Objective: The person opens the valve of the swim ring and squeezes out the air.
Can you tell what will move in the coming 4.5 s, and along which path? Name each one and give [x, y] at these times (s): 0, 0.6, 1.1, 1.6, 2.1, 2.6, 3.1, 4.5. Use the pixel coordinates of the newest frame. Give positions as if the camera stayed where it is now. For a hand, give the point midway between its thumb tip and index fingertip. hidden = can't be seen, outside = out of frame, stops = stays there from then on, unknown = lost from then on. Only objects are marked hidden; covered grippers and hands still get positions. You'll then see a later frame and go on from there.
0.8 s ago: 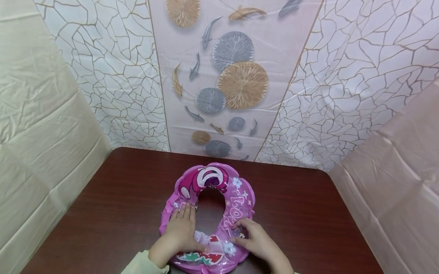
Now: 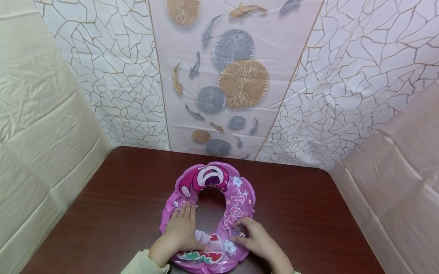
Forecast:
pink inflatable swim ring: [208, 218] [208, 218] [208, 217] [208, 217] [216, 220] [219, 223] stops

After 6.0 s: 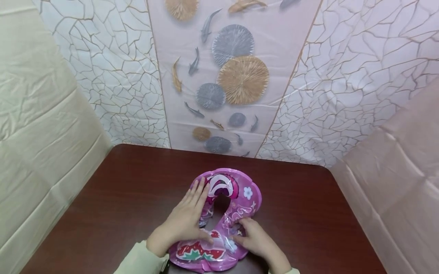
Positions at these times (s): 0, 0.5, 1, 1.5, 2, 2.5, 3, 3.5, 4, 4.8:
left hand: [216, 211] [222, 222] [222, 226] [222, 226] [222, 227] [222, 226] [221, 227] [221, 227] [221, 226] [220, 217]

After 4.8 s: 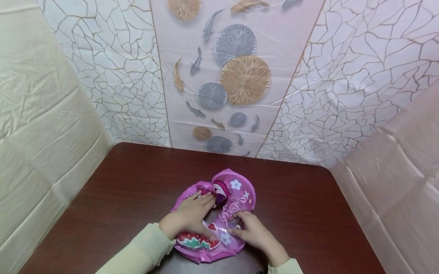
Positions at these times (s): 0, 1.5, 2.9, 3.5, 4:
left hand: [220, 216] [230, 215] unknown

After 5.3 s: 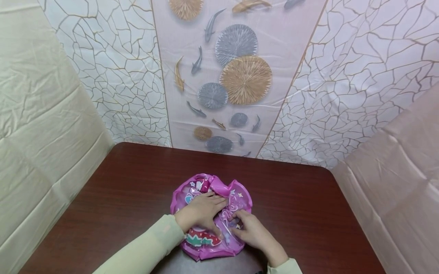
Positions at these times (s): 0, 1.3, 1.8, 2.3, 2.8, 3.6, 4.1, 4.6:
left hand: [230, 217] [230, 216] [230, 216] [231, 214] [220, 196] [200, 177] [198, 177] [192, 178]
right hand: [235, 224] [234, 224] [234, 224] [235, 224] [239, 216] [256, 195] [258, 196] [261, 196]

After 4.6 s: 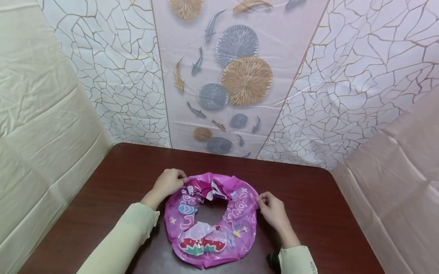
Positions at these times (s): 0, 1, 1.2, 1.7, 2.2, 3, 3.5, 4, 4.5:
left hand: [192, 179] [178, 181] [179, 182] [179, 184] [178, 192] [168, 192] [158, 196] [161, 182] [157, 210]
right hand: [261, 197] [266, 199] [266, 199] [266, 203] [263, 213] [266, 210] [269, 211] [267, 213] [270, 223]

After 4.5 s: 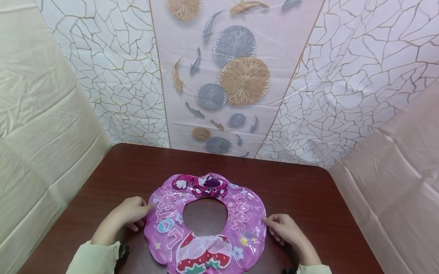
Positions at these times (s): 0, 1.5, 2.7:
left hand: [156, 209] [144, 221] [143, 228]

